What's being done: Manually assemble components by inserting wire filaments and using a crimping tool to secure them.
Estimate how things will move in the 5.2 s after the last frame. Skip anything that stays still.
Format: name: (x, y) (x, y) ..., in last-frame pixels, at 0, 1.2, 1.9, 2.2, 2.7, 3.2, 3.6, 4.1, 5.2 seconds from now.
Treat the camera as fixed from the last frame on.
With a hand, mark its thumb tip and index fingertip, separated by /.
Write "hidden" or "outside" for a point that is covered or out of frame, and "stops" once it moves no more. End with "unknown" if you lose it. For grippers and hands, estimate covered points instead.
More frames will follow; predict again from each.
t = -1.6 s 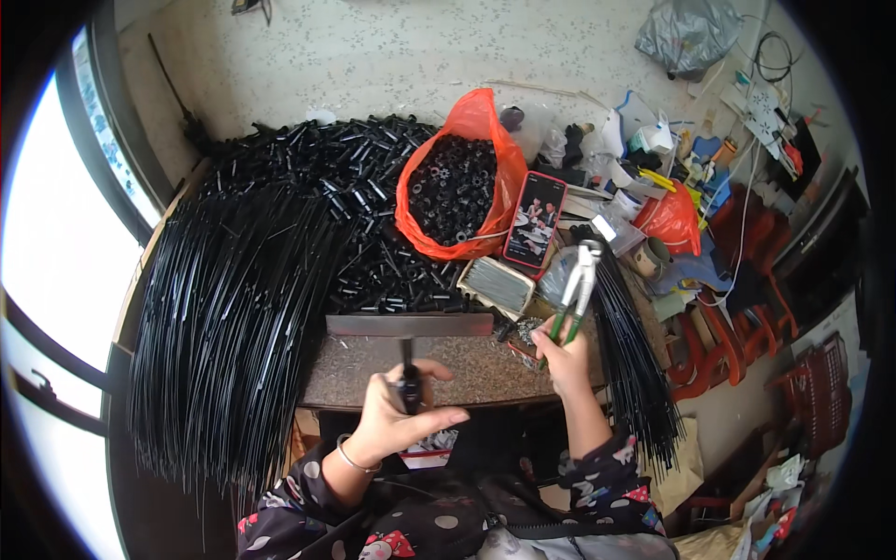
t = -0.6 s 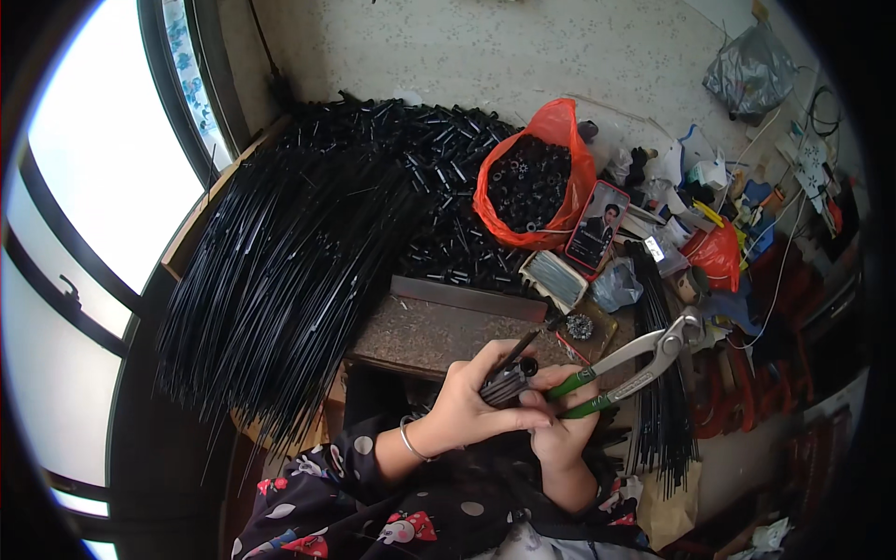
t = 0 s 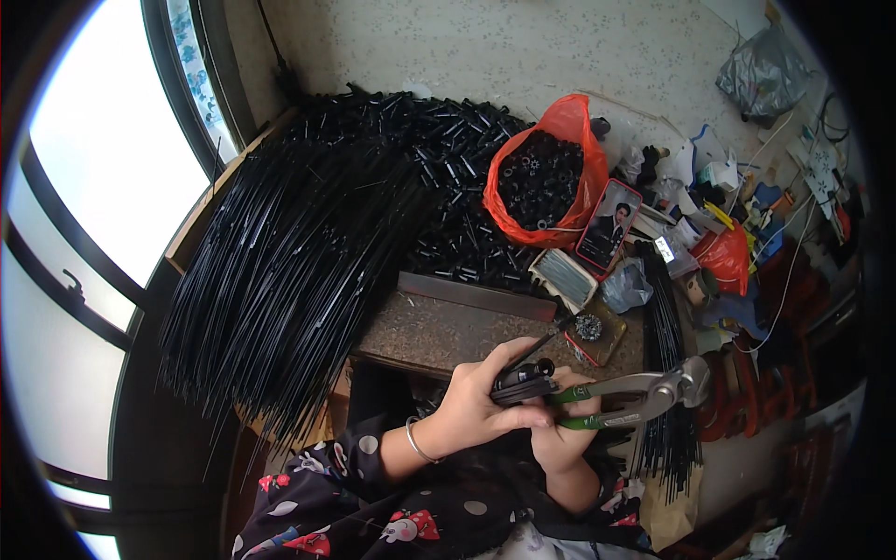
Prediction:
green-handled pincers: (630, 399) (516, 410) (539, 356) (541, 354) (539, 344) stops
bundle of black umbrella ribs: (522, 381) (478, 345) (451, 329) (365, 339) (539, 392) (516, 399) (521, 371) (562, 348) (493, 393)
left hand: (550, 424)/(534, 336) (512, 382)/(493, 358) (494, 362)/(484, 327) (414, 362)/(398, 355) (394, 355)/(417, 363) (494, 393)/(490, 388) (539, 372)/(519, 366) (529, 223)/(533, 213) (492, 370)/(498, 358)
right hand: (521, 397)/(550, 379) (520, 447)/(515, 426) (540, 396)/(548, 377) (545, 378)/(564, 369) (729, 397)/(717, 342) (562, 398)/(556, 381) (556, 360)/(556, 353) (596, 314)/(587, 310) (520, 384)/(524, 367)

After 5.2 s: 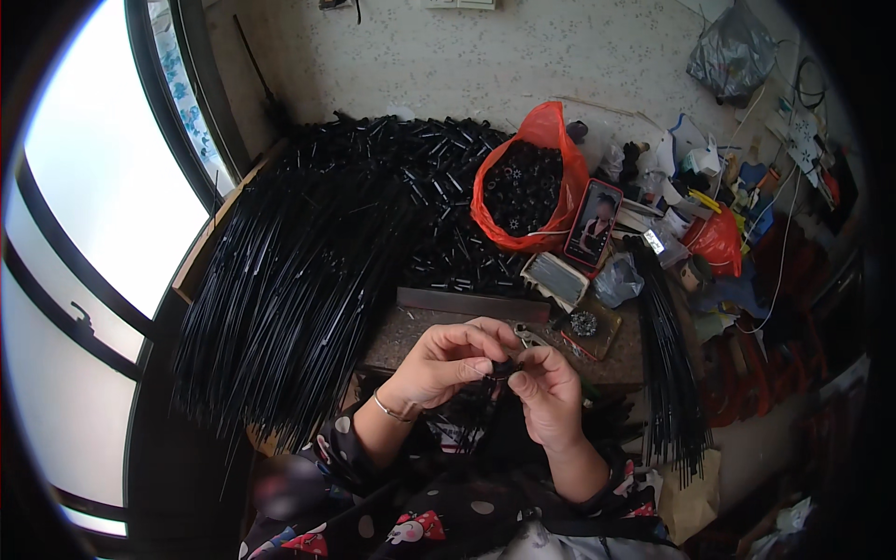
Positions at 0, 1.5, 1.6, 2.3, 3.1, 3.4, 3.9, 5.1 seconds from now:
green-handled pincers: (533, 340) (533, 340) (533, 340) (533, 340) (533, 340) (533, 340) (543, 347) (501, 422)
bundle of black umbrella ribs: (490, 388) (520, 377) (520, 377) (502, 375) (481, 401) (481, 393) (409, 375) (439, 349)
round black plastic cap: (503, 368) (526, 362) (525, 362) (505, 366) (482, 392) (479, 380) (406, 371) (439, 343)
left hand: (487, 365)/(491, 354) (505, 373)/(505, 364) (505, 374)/(504, 364) (518, 380)/(501, 348) (470, 391)/(498, 398) (469, 367)/(484, 380) (453, 373)/(437, 380) (472, 335)/(480, 303)
right hand: (515, 378)/(518, 361) (536, 372)/(530, 348) (535, 374)/(529, 349) (519, 378)/(513, 364) (487, 408)/(522, 354) (501, 395)/(511, 377) (542, 387)/(550, 362) (538, 441)/(507, 458)

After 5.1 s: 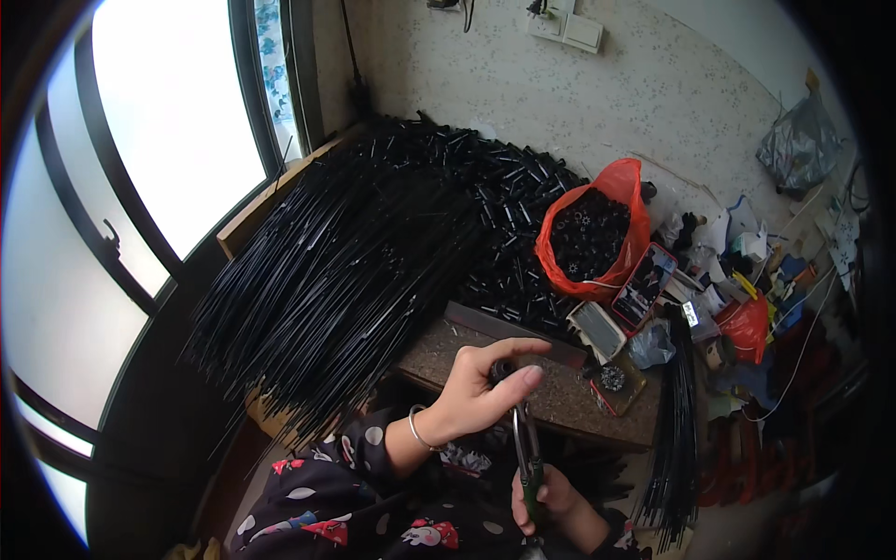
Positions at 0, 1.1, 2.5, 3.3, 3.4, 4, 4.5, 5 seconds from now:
green-handled pincers: (528, 455) (535, 425) (556, 403) (591, 373) (586, 373) (658, 380) (654, 401) (535, 438)
bundle of black umbrella ribs: (500, 375) (485, 376) (494, 380) (511, 388) (511, 393) (556, 418) (547, 422) (482, 367)
round black plastic cap: (501, 370) (483, 368) (495, 375) (511, 384) (512, 391) (559, 411) (548, 416) (481, 360)
left hand: (537, 369)/(546, 341) (530, 420)/(523, 355) (540, 397)/(532, 353) (553, 407)/(549, 370) (553, 413)/(551, 376) (592, 443)/(593, 374) (584, 443)/(569, 362) (520, 418)/(523, 324)
right hand: (559, 480)/(526, 490) (554, 445)/(574, 411) (525, 446)/(526, 447) (612, 391)/(613, 383) (610, 394)/(610, 385) (582, 421)/(592, 410) (561, 425)/(579, 416) (540, 477)/(532, 470)

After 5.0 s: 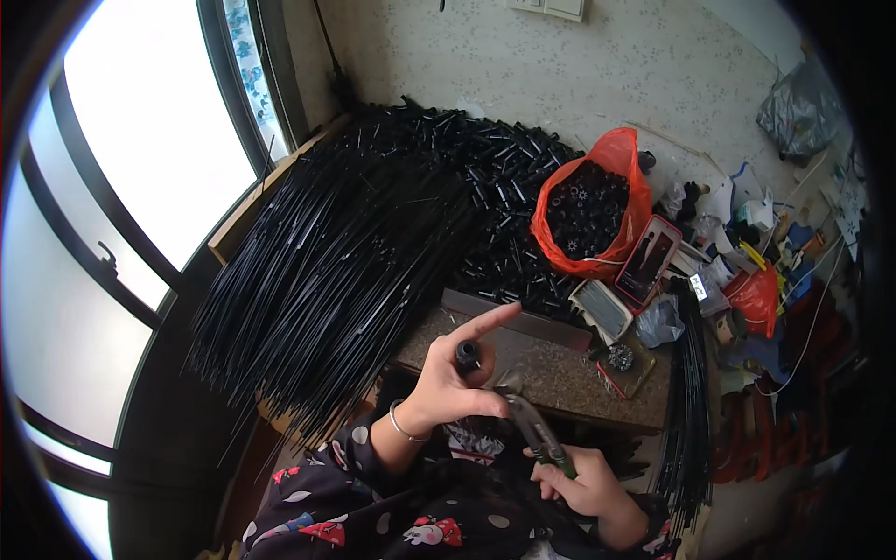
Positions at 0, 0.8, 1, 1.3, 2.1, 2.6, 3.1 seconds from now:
green-handled pincers: (533, 428) (534, 437) (528, 430) (532, 425) (571, 382) stops
bundle of black umbrella ribs: (468, 360) (484, 385) (468, 380) (471, 382) (487, 390) (732, 359) (711, 367)
round black plastic cap: (466, 353) (483, 381) (467, 375) (469, 377) hidden hidden hidden
left hand: (510, 413)/(511, 310) (531, 400)/(523, 375) (522, 398)/(512, 367) (518, 390)/(520, 358) (325, 280)/(401, 232) (477, 378)/(477, 365) (342, 267)/(335, 259)
right hand: (541, 468)/(534, 461) (536, 473)/(535, 435) (532, 459)/(535, 418) (534, 457)/(532, 420) (535, 450)/(553, 398) (732, 405)/(744, 391) (718, 383)/(723, 382)

